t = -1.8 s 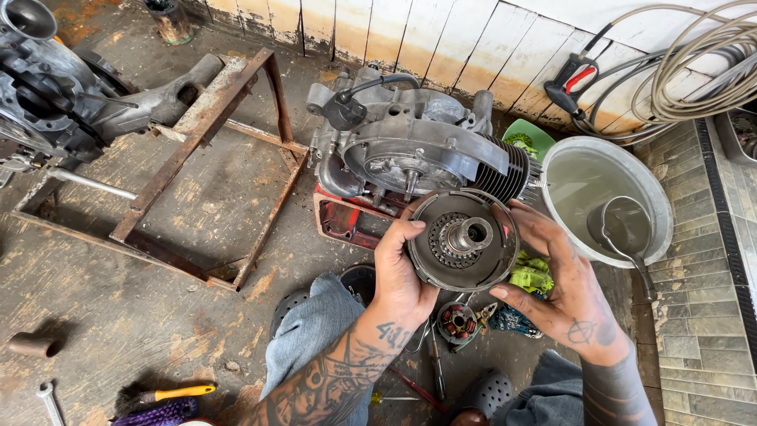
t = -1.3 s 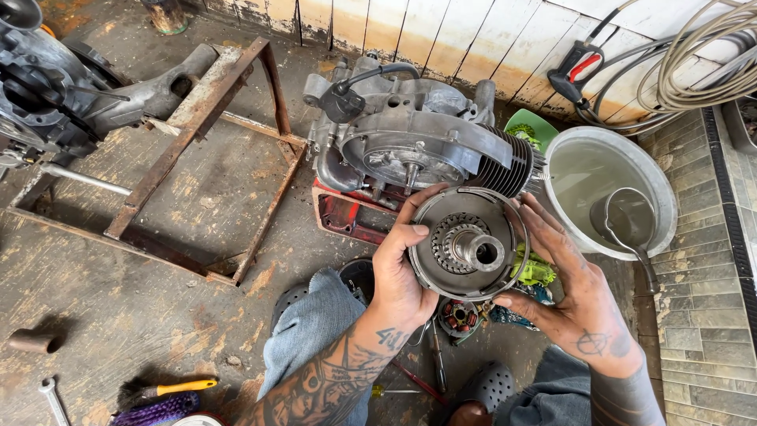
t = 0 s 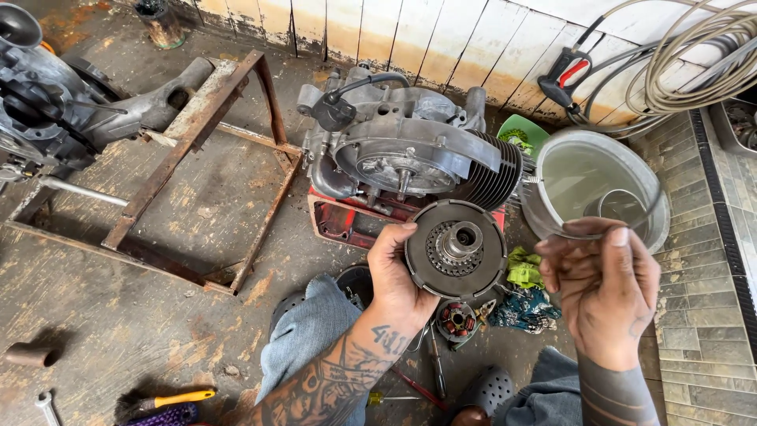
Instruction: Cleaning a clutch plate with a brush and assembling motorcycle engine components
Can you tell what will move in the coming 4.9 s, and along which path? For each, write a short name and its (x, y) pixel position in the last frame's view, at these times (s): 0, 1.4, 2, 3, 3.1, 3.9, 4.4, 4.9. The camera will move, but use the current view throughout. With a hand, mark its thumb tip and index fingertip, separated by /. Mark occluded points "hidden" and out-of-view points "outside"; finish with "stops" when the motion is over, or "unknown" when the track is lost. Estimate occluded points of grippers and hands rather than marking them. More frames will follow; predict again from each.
thin metal retaining ring: (598, 187) (479, 248) (479, 245) (482, 252) (481, 251) (477, 261) (475, 262) (472, 266)
left hand: (407, 228)/(439, 215) (421, 250)/(438, 201) (409, 240)/(442, 208) (401, 243)/(434, 197) (400, 242)/(433, 196) (402, 243)/(434, 192) (403, 240)/(435, 193) (399, 239)/(436, 198)
right hand: (619, 229)/(574, 227) (519, 300)/(484, 268) (536, 274)/(539, 217) (529, 296)/(552, 236) (525, 300)/(550, 237) (507, 321)/(551, 259) (509, 326)/(559, 256) (485, 333)/(506, 298)

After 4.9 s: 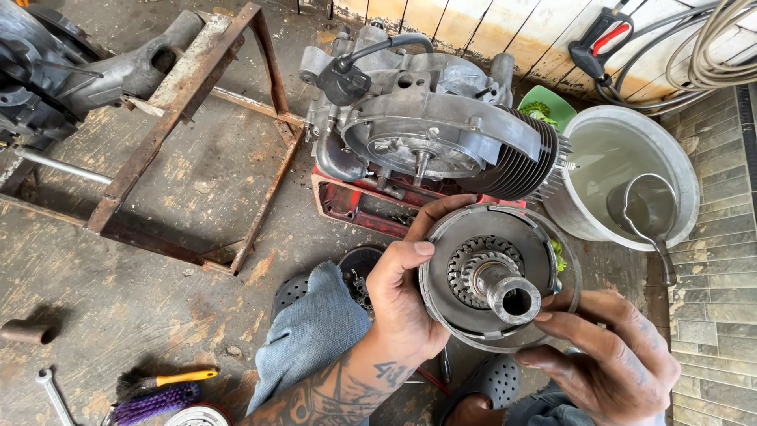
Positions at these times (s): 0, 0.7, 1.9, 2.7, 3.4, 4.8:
round metal clutch assembly with gear and shaft: (487, 273) (489, 273) (497, 299) stops
thin metal retaining ring: (503, 279) (574, 282) (610, 328) (501, 299) (504, 293) (515, 296)
left hand: (422, 250)/(467, 199) (425, 248)/(469, 206) (438, 266)/(482, 228) (429, 286)/(480, 228) (425, 278)/(475, 227) (436, 282)/(484, 228)
right hand: (516, 360)/(545, 322) (646, 337)/(660, 328) (653, 397)/(680, 386) (507, 374)/(498, 363) (515, 362)/(516, 365) (507, 363)/(497, 374)

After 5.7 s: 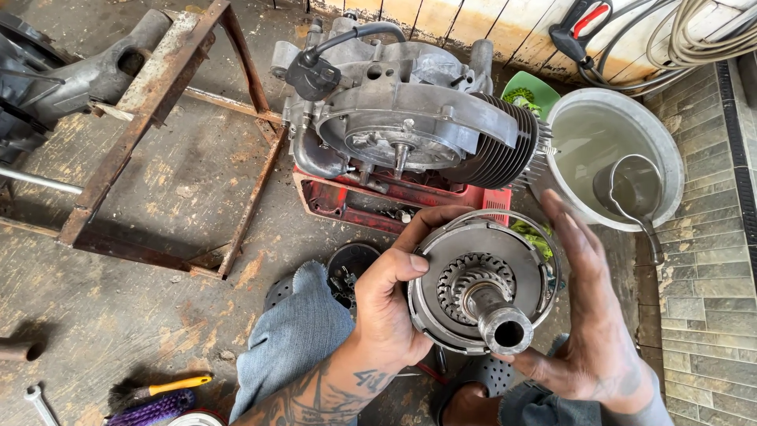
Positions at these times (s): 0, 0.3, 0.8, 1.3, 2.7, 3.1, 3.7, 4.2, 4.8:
left hand: (416, 266)/(461, 209) (417, 265)/(462, 209) (399, 246)/(457, 205) (395, 244)/(460, 205) (406, 247)/(461, 212) (411, 252)/(462, 210) (404, 253)/(458, 210) (413, 258)/(463, 212) (417, 261)/(468, 217)
right hand: (505, 351)/(557, 216) (500, 357)/(543, 220) (485, 357)/(527, 228) (487, 364)/(532, 242) (493, 360)/(521, 245) (488, 361)/(522, 245) (484, 357)/(525, 246) (489, 361)/(534, 255) (499, 370)/(542, 256)

